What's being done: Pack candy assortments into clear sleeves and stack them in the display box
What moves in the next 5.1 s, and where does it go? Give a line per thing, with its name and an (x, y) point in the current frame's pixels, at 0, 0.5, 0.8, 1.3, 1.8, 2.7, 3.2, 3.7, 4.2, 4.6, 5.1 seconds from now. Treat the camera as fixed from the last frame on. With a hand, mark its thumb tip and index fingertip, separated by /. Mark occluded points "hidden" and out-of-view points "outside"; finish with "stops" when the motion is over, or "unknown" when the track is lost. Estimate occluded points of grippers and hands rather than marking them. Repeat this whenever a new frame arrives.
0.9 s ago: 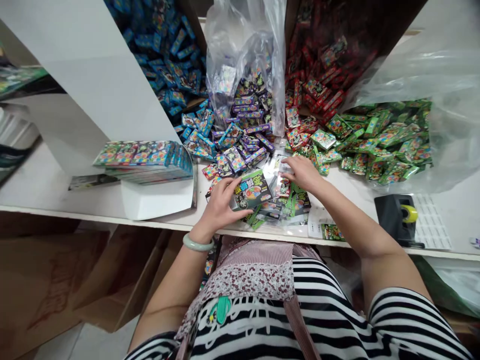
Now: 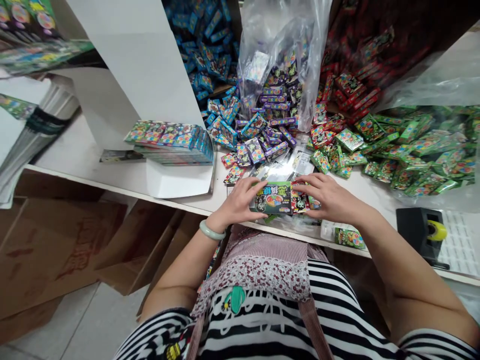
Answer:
printed clear candy sleeve: (270, 198) (268, 192) (259, 188) (245, 184) (256, 192) (268, 199) (249, 192) (237, 204) (236, 201) (234, 197) (245, 193)
purple candy box: (276, 151) (276, 151) (276, 150) (296, 173) (297, 186) (290, 197) hidden hidden hidden hidden hidden
blue candy box: hidden hidden hidden hidden hidden hidden hidden hidden (245, 128) (276, 149) (288, 184)
left hand: (268, 216)/(269, 180) (268, 212)/(265, 177) (259, 208)/(254, 173) (248, 205)/(238, 169) (256, 212)/(252, 178) (267, 217)/(265, 182) (255, 213)/(245, 177) (241, 225)/(231, 187) (242, 223)/(231, 186) (240, 217)/(227, 181) (249, 213)/(238, 178)
right hand: (303, 209)/(289, 190) (288, 191)/(280, 178) (287, 149)/(285, 140) (302, 162)/(298, 163) (297, 198)/(296, 177) (293, 210)/(281, 183) (284, 164)/(280, 158) (236, 164)/(238, 144) (251, 126)/(251, 120) (281, 160)/(291, 156) (290, 198)/(283, 174)

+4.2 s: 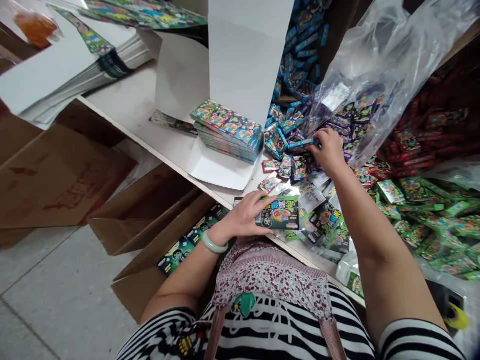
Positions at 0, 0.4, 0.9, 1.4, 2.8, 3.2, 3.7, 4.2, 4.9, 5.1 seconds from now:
printed clear candy sleeve: (276, 213) (276, 208) (286, 208) (300, 218) (313, 233) (315, 239) (318, 240) (314, 241) (308, 234) (307, 234)
blue candy box: (301, 145) (328, 178) (321, 212) (329, 226) (322, 215) hidden hidden hidden hidden hidden
left hand: (273, 236)/(278, 197) (273, 229)/(278, 192) (282, 228)/(287, 192) (291, 238)/(305, 202) (309, 228)/(309, 197) (317, 212)/(313, 213) (327, 217)/(320, 213) (318, 228)/(316, 225) (309, 210)/(306, 206) (307, 210)/(304, 205)
right hand: (308, 146)/(310, 140) (334, 191)/(338, 188) (319, 226)/(319, 200) (329, 238)/(323, 213) (330, 230)/(343, 216) (340, 226)/(337, 226) (337, 224)/(339, 222) (331, 237)/(332, 235) (381, 269)/(379, 267) (378, 266)/(376, 267)

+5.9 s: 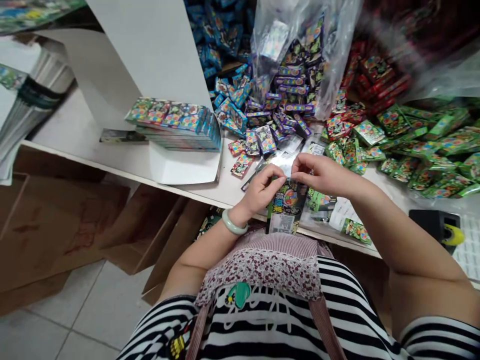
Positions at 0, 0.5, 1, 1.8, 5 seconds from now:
printed clear candy sleeve: (287, 205) (288, 204) (174, 122) (161, 108) (161, 108)
printed clear candy sleeve: hidden hidden hidden (282, 183) (301, 194)
left hand: (286, 178)/(283, 182) (288, 183)/(281, 177) (151, 145)/(138, 127) (283, 194)/(281, 174) (297, 179)/(292, 176)
right hand: (290, 176)/(295, 177) (287, 177)/(291, 172) (305, 161)/(304, 163) (290, 171)/(292, 156) (303, 197)/(316, 196)

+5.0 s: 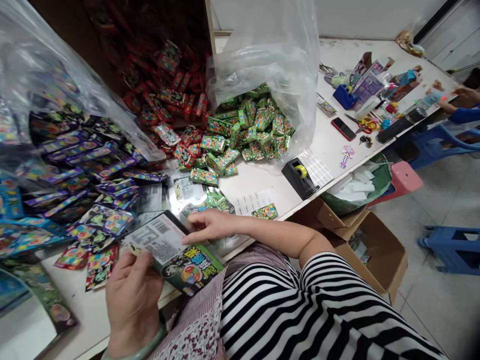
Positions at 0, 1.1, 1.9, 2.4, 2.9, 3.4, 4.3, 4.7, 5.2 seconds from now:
printed clear candy sleeve: (173, 252) (174, 267) (171, 275) (183, 261) (184, 260) (175, 267) (177, 267) (153, 264) (164, 253)
green candy box: hidden hidden hidden hidden hidden hidden hidden (197, 179) (197, 197)
left hand: (152, 247)/(151, 244) (143, 255)/(144, 247) (146, 263)/(147, 256) (150, 250)/(146, 251) (149, 249)/(145, 249) (157, 245)/(158, 245) (160, 245)/(152, 247) (87, 268)/(92, 256) (132, 274)/(104, 265)
right hand: (174, 254)/(194, 236) (174, 235)/(179, 227) (172, 245)/(177, 242) (230, 198)/(226, 196) (259, 195)/(262, 195) (154, 241)/(170, 234) (157, 241)/(160, 237) (193, 188)/(193, 183) (208, 196)/(201, 197)

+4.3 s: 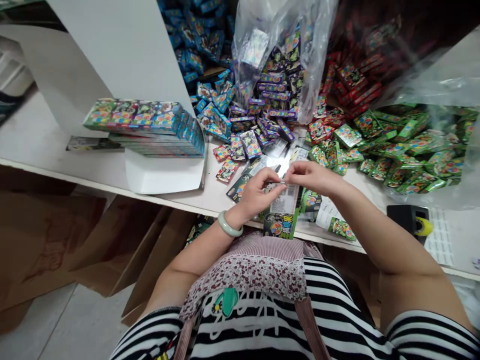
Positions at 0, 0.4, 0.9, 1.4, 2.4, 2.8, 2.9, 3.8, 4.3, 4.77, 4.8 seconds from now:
printed clear candy sleeve: (283, 210) (265, 193) (268, 190) (274, 188) (270, 185) (270, 190) (269, 190) (270, 188) (270, 183) (257, 178) (257, 177)
green candy box: hidden (322, 155) (305, 168) (307, 164) (298, 180) (302, 192) (303, 195) (299, 181) hidden hidden hidden
left hand: (286, 186)/(280, 183) (244, 165)/(246, 160) (249, 187)/(241, 170) (273, 203)/(281, 176) (270, 204)/(267, 168) (268, 208)/(268, 171) (269, 208)/(268, 171) (271, 208)/(270, 172) (270, 201)/(267, 165) (260, 195)/(252, 159) (260, 195)/(251, 159)
right hand: (282, 182)/(286, 180) (313, 160)/(314, 156) (314, 174)/(307, 170) (317, 167)/(309, 162) (303, 195)/(294, 168) (309, 205)/(291, 189) (309, 207)/(291, 191) (299, 195)/(290, 170) (321, 133)/(326, 131) (322, 139)/(319, 131) (320, 144)/(316, 135)

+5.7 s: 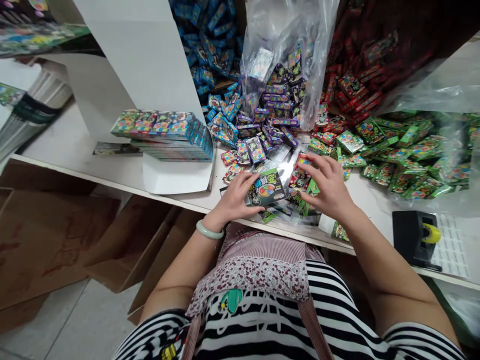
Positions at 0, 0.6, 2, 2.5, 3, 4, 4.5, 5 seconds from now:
printed clear candy sleeve: (263, 189) (268, 195) (252, 182) (255, 185) (255, 188) (266, 198) (265, 193) (237, 191)
red candy box: (301, 173) (298, 193) hidden hidden hidden hidden hidden hidden
purple candy box: hidden hidden (299, 153) (310, 167) (302, 174) (294, 195) hidden hidden
left hand: (263, 209)/(260, 173) (269, 216)/(270, 179) (256, 202)/(245, 166) (259, 205)/(250, 169) (258, 209)/(252, 174) (266, 218)/(268, 183) (269, 213)/(264, 176) (246, 214)/(228, 173)
right hand: (303, 188)/(298, 164) (305, 204)/(290, 190) (304, 155)/(302, 152) (305, 172)/(306, 166) (300, 191)/(298, 165) (298, 209)/(286, 187) (285, 204)/(283, 191) (233, 136)/(234, 130)

